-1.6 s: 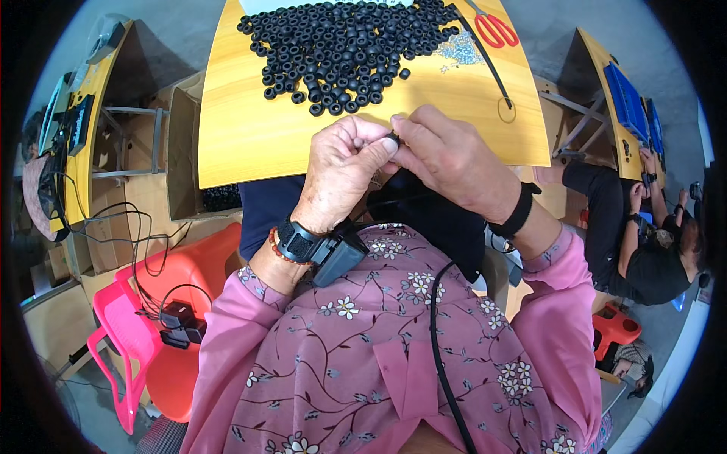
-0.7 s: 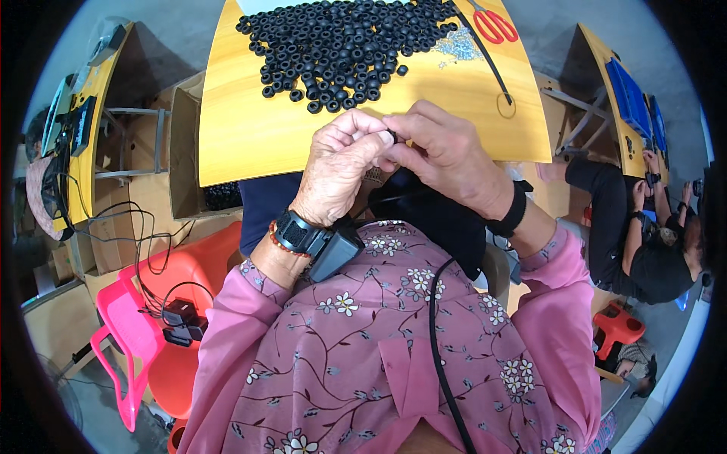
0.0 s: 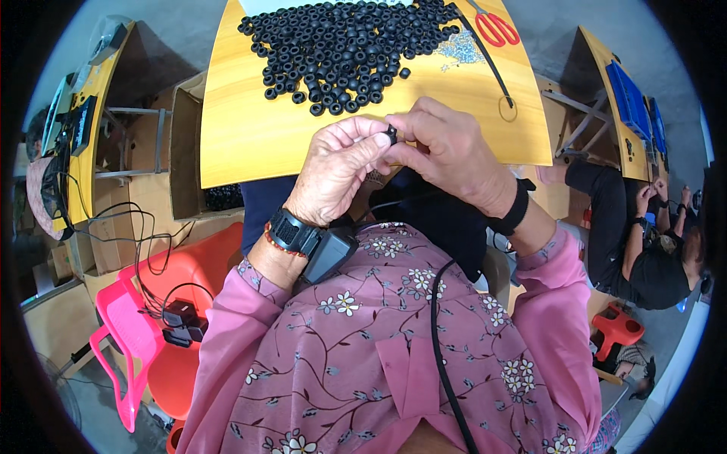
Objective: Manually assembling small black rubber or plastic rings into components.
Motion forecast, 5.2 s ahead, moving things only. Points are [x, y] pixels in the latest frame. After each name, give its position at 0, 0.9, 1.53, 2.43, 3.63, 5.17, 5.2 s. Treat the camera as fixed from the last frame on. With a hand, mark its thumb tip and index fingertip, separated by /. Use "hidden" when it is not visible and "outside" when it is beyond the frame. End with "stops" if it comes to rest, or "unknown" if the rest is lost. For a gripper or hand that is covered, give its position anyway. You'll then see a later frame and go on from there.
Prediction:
left hand: [380, 136]/[389, 129] [383, 137]/[388, 131] [387, 140]/[392, 138] [387, 138]/[395, 137] [383, 131]/[388, 138] [156, 169]/[158, 165] [159, 168]/[160, 163]
right hand: [395, 153]/[393, 127] [405, 144]/[398, 129] [397, 157]/[401, 134] [393, 165]/[405, 146] [397, 153]/[401, 128] [451, 70]/[448, 69] [452, 71]/[448, 72]

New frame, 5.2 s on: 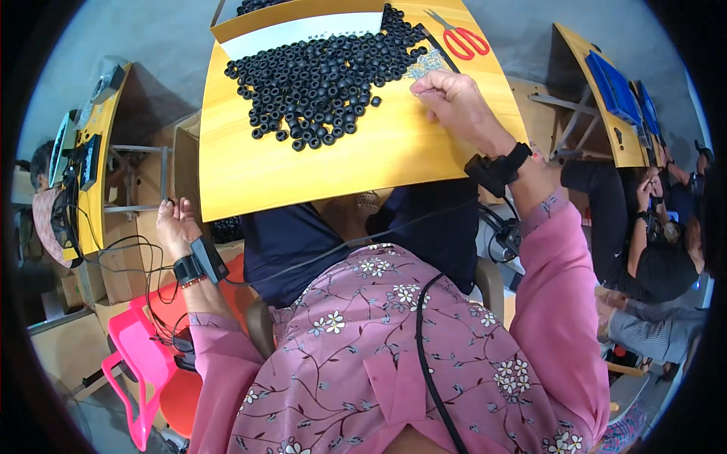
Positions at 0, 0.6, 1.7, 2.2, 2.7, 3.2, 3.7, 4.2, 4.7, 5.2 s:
black plastic ring component: hidden hidden hidden hidden hidden hidden [362, 154] [343, 145] [350, 145] [360, 156]
tiny metal spring: hidden hidden hidden hidden hidden hidden hidden [380, 147] [360, 145] [362, 150]
left hand: [165, 202]/[166, 198] [169, 180]/[160, 177] [369, 111]/[378, 102] [367, 103]/[378, 93] [379, 99]/[383, 91] [361, 141]/[363, 138] [365, 160]/[368, 149] [341, 149]/[347, 134] [340, 148]/[348, 136] [353, 159]/[358, 146]
right hand: [422, 93]/[419, 94] [421, 97]/[419, 91] [424, 103]/[425, 102] [432, 96]/[430, 94] [421, 94]/[417, 86] [429, 97]/[423, 91] [394, 142]/[393, 132] [388, 146]/[385, 144] [370, 145]/[360, 141] [372, 149]/[367, 142]

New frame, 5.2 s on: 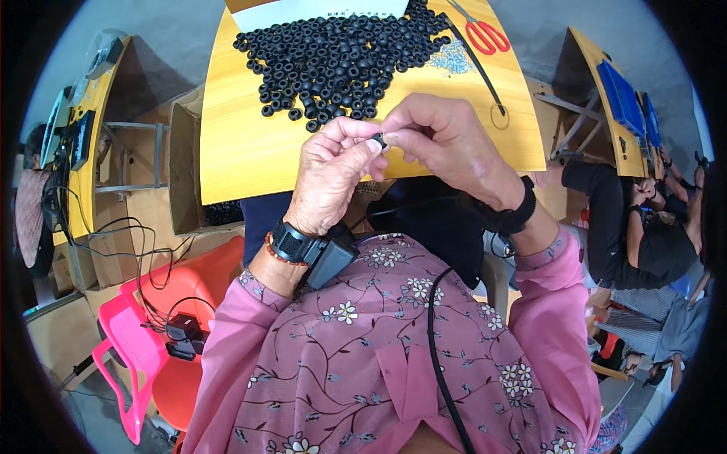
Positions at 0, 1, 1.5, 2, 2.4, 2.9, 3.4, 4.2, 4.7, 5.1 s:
small black plastic insert: hidden hidden [375, 52] [397, 121] [391, 132] [385, 127] [383, 130] hidden hidden hidden
right hand: [394, 135]/[389, 127] [393, 55]/[386, 48] [384, 55]/[383, 48] [400, 127]/[390, 115] [398, 135]/[387, 123] [394, 131]/[386, 120] [391, 133]/[383, 124] [397, 145]/[388, 139] [390, 152]/[381, 119] [381, 163]/[393, 143]

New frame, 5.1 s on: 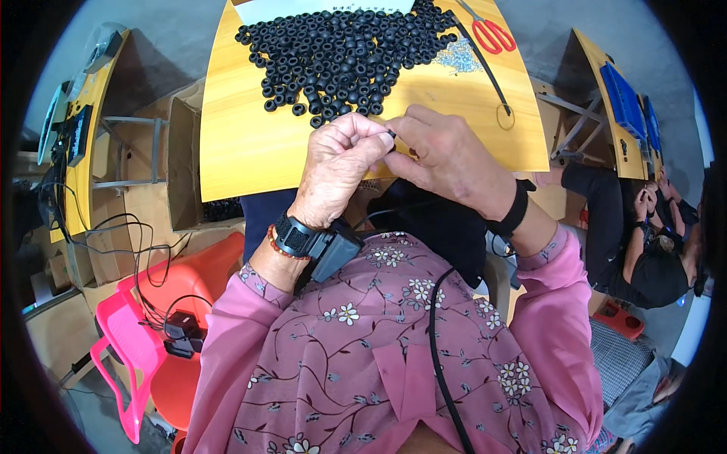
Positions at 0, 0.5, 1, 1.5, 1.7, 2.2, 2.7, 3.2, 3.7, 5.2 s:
right hand: [388, 162]/[400, 141] [396, 160]/[410, 146] [409, 152]/[415, 146] [411, 143]/[415, 139] [414, 145]/[402, 131] [418, 157]/[410, 143] [409, 163]/[411, 149] [389, 162]/[404, 147] [389, 159]/[393, 145] [396, 152]/[399, 145]

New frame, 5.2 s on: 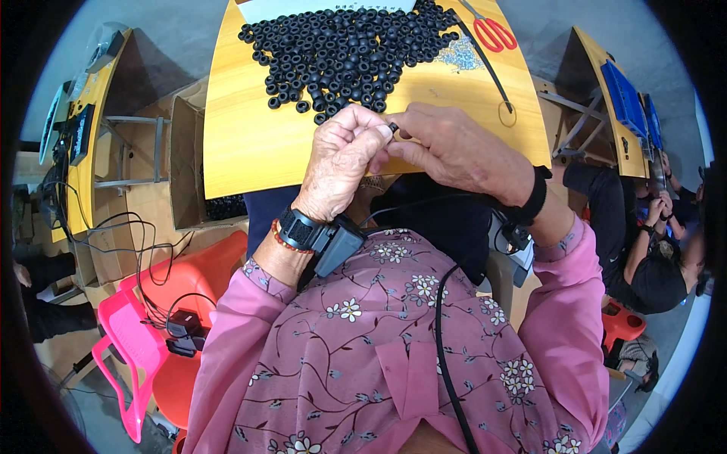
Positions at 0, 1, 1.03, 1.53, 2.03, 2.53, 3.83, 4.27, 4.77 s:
right hand: [401, 148]/[403, 141] [396, 152]/[410, 134] [396, 152]/[410, 134] [406, 138]/[408, 131] [406, 139]/[413, 136] [401, 151]/[410, 142] [406, 159]/[411, 149] [402, 155]/[407, 147] [384, 157]/[393, 130]

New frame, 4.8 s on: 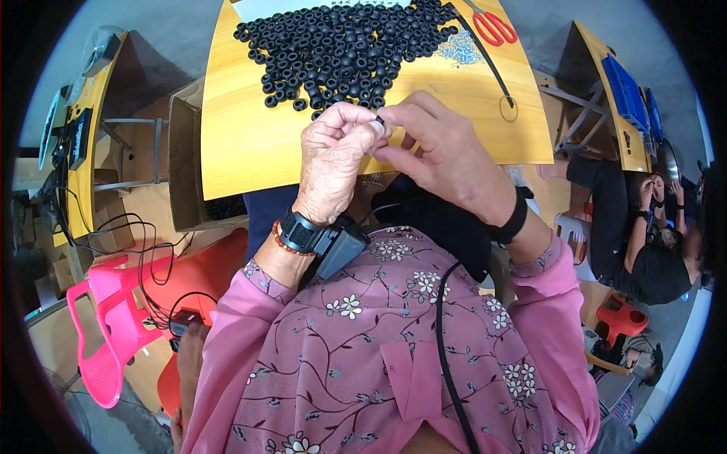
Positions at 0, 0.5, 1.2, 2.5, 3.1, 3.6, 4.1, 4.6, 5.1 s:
black plastic ring component: [379, 121] [391, 128] [397, 142] [391, 132] [395, 136] [398, 139] [414, 149] [322, 71] hidden
left hand: [375, 124]/[376, 120] [383, 131]/[386, 135] [393, 142]/[394, 145] [382, 135]/[390, 133] [397, 139]/[400, 148] [389, 134]/[398, 140] [408, 156]/[414, 136] [337, 74]/[323, 66] [145, 126]/[142, 132]
right hand: [383, 153]/[392, 126] [394, 142]/[410, 126] [397, 155]/[406, 138] [392, 151]/[400, 131] [412, 156]/[413, 137] [399, 161]/[404, 137] [439, 98]/[443, 88] [454, 111]/[457, 115] [450, 125]/[444, 114]

